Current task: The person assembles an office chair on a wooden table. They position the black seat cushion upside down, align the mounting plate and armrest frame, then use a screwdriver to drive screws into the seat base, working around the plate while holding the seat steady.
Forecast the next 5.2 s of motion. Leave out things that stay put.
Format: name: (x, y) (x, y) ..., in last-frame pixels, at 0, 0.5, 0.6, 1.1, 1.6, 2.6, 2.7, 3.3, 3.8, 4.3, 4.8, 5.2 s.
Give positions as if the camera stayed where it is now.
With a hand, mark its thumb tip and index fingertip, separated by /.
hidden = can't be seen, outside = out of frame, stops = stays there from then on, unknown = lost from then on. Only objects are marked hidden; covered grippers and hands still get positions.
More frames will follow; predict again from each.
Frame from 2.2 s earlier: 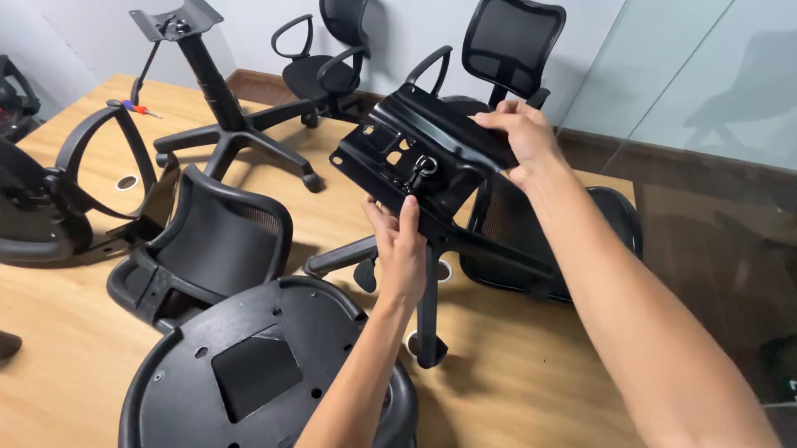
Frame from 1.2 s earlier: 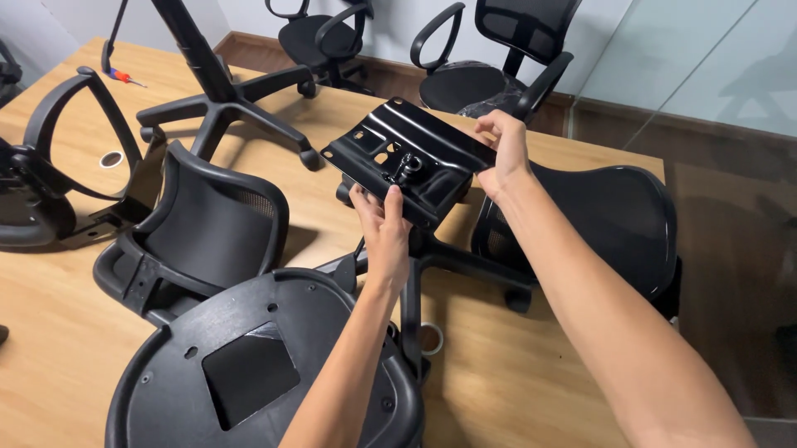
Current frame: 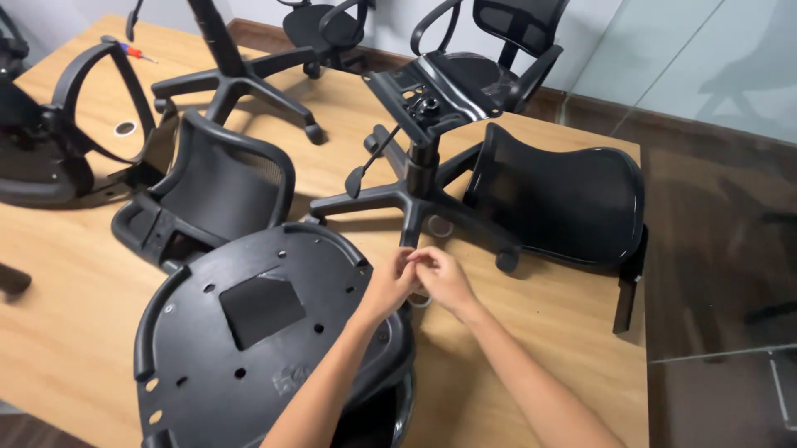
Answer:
black plastic seat shell with square hole: (268, 333) (279, 319) (277, 321) (293, 340) (399, 352) (529, 221) (529, 212) (534, 189) (544, 206) stops
black seat cushion with wooden underside: (374, 417) (374, 417) (374, 417) (374, 417) (374, 417) (374, 417) (374, 417) (374, 417) (374, 417) (374, 417) (297, 354) (308, 355)
left hand: (414, 263)/(416, 253) (375, 335)/(371, 320) (385, 354)/(379, 330) (383, 425)/(391, 383) outside/(499, 447) (511, 306)/(520, 281) (509, 294)/(519, 268) (529, 258)/(542, 234) (510, 264)/(521, 248) (477, 301)/(480, 288) (267, 338)/(263, 320) (208, 330)/(181, 309)
right hand: (416, 265)/(409, 260) (390, 306)/(409, 281) (394, 303)/(408, 290) (423, 341)/(428, 335) (526, 388)/(532, 386) (626, 290)/(628, 284) (615, 287)/(617, 280) (583, 268)/(622, 269) (569, 278)/(599, 272) (518, 307)/(517, 293) (382, 332)/(395, 313) (370, 324)/(401, 318)

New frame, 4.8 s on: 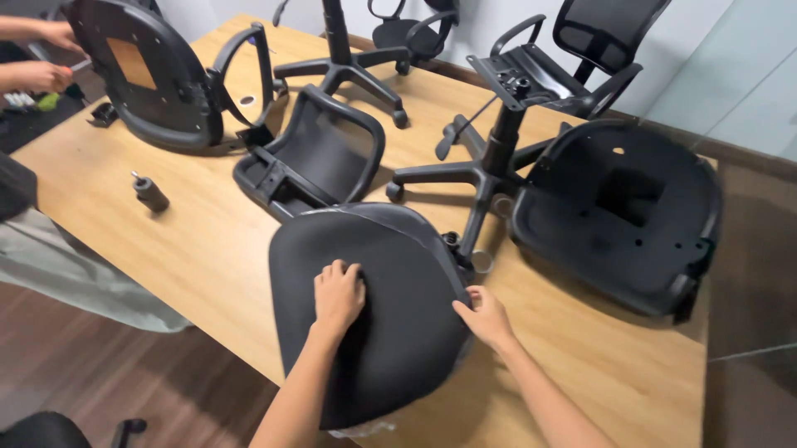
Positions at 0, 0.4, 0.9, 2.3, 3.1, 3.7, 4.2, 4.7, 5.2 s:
black seat cushion with wooden underside: (371, 311) (373, 313) (377, 313) (570, 308) (571, 329) (563, 377) (550, 389) stops
left hand: (360, 285)/(359, 268) (311, 269)/(294, 246) (294, 252)/(271, 257) (448, 228)/(453, 237) (479, 258)/(483, 265) (473, 298)/(478, 285) (475, 325)/(467, 297) (506, 374)/(513, 341) (516, 391)/(523, 356)
right hand: (456, 304)/(468, 290) (446, 294)/(471, 298) (452, 294)/(463, 310) (694, 342)/(750, 332) (671, 412)/(713, 381) outside/(584, 405) outside/(554, 432) (544, 435)/(564, 383) (541, 414)/(562, 361)

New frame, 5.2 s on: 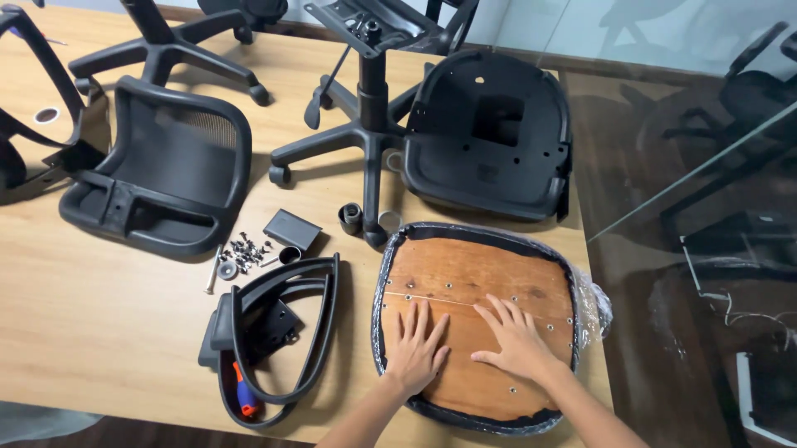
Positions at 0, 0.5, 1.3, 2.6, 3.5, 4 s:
black plastic seat shell with square hole: (489, 137) (489, 137) (517, 71) (477, 336) (433, 306) (445, 283)
black seat cushion with wooden underside: (479, 326) (472, 352) stops
left hand: (446, 347)/(442, 313) (401, 213)/(389, 202) (411, 178)/(390, 170) (373, 265)/(371, 259) (430, 302)/(409, 258) (413, 284)/(398, 270)
right hand: (473, 359)/(477, 303) (530, 243)/(539, 236) (517, 218)/(519, 237) (583, 277)/(587, 279) (483, 278)/(467, 245) (489, 291)/(491, 253)

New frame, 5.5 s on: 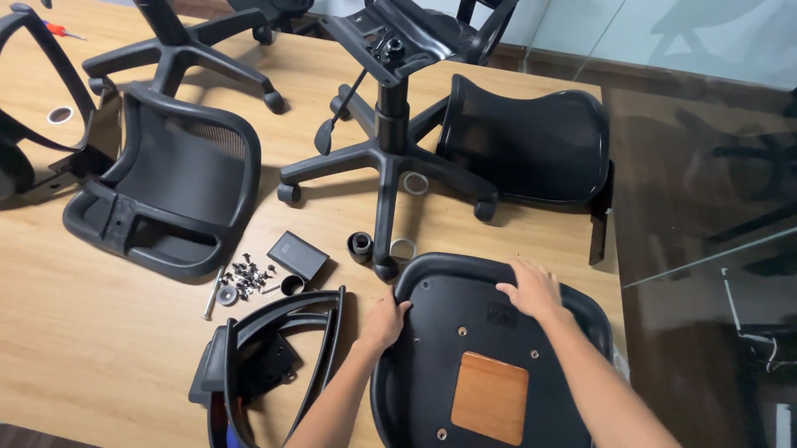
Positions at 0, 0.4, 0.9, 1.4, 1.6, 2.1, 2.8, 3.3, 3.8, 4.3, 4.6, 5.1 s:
black plastic seat shell with square hole: (492, 361) (491, 359) (488, 354) (488, 356) (486, 363) (483, 366) (481, 369) (489, 370) (486, 370) (487, 378) (486, 377) (497, 368)
left hand: (407, 301)/(389, 286) (405, 303)/(389, 296) (404, 307)/(386, 295) (411, 310)/(389, 277) (413, 297)/(388, 278) (425, 306)/(389, 274) (409, 299)/(390, 278) (413, 302)/(389, 279) (409, 300)/(391, 280) (406, 308)/(392, 285) (413, 326)/(390, 287) (369, 334)/(367, 316)
right hand: (503, 283)/(509, 256) (520, 292)/(529, 264) (523, 300)/(523, 272) (532, 304)/(534, 273) (549, 317)/(579, 290) (577, 329)/(594, 321) (584, 328)/(602, 320) (588, 333)/(603, 330) (586, 335)/(600, 330) (589, 346)/(602, 336) (588, 337)/(602, 335) (551, 303)/(568, 286)

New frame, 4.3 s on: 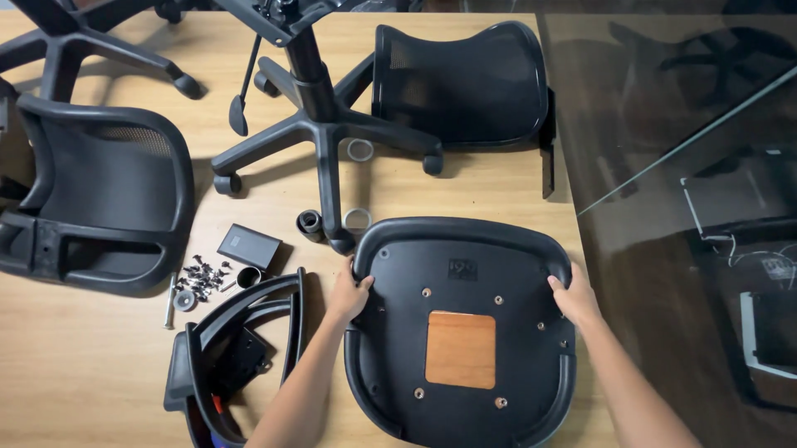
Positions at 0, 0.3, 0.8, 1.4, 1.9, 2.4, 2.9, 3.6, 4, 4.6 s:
black plastic seat shell with square hole: (461, 327) (460, 327) (467, 317) (460, 311) (460, 311) (460, 311) (460, 311) (460, 311) (460, 311) (467, 325)
red and blue screwdriver: (219, 411) (219, 411) (219, 411) (219, 411) (215, 422) (210, 434) (221, 374) (333, 305) (331, 351) (331, 351)
left hand: (370, 277)/(352, 257) (379, 294)/(350, 260) (333, 311)/(329, 293) (177, 406)/(181, 399) (211, 402)/(207, 403) (208, 405)/(192, 418) (217, 350)/(217, 349) (341, 319)/(336, 316) (348, 297)/(345, 300) (373, 269)/(352, 268)
right hand: (550, 279)/(562, 268) (549, 271)/(562, 266) (507, 246)/(521, 226) (240, 353)/(239, 341) (191, 425)/(206, 395) (199, 412)/(212, 388) (233, 335)/(228, 335) (413, 296)/(411, 295) (503, 276)/(506, 267) (562, 291)/(576, 294)

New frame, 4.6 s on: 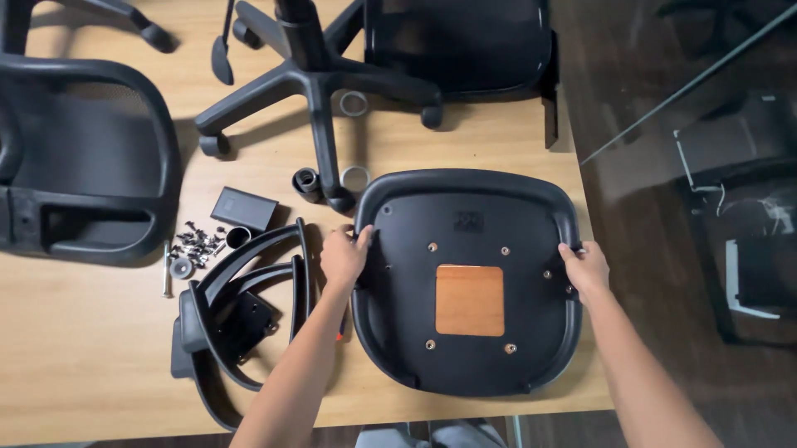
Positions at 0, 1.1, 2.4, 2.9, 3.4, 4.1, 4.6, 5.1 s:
black plastic seat shell with square hole: (468, 281) (459, 288) (462, 285) (466, 283) (468, 287) (446, 259) stops
left hand: (372, 228)/(351, 228) (367, 212)/(352, 206) (366, 228)/(347, 207) (365, 233)/(345, 211) (369, 224)/(346, 211) (290, 245)/(291, 236) (167, 273)/(150, 260) (196, 278)/(158, 241)
right hand: (562, 247)/(576, 249) (557, 219)/(557, 220) (560, 212)/(569, 212) (548, 214)/(565, 206) (549, 219)/(563, 213) (342, 200)/(338, 193) (235, 238)/(228, 231) (192, 257)/(169, 242)

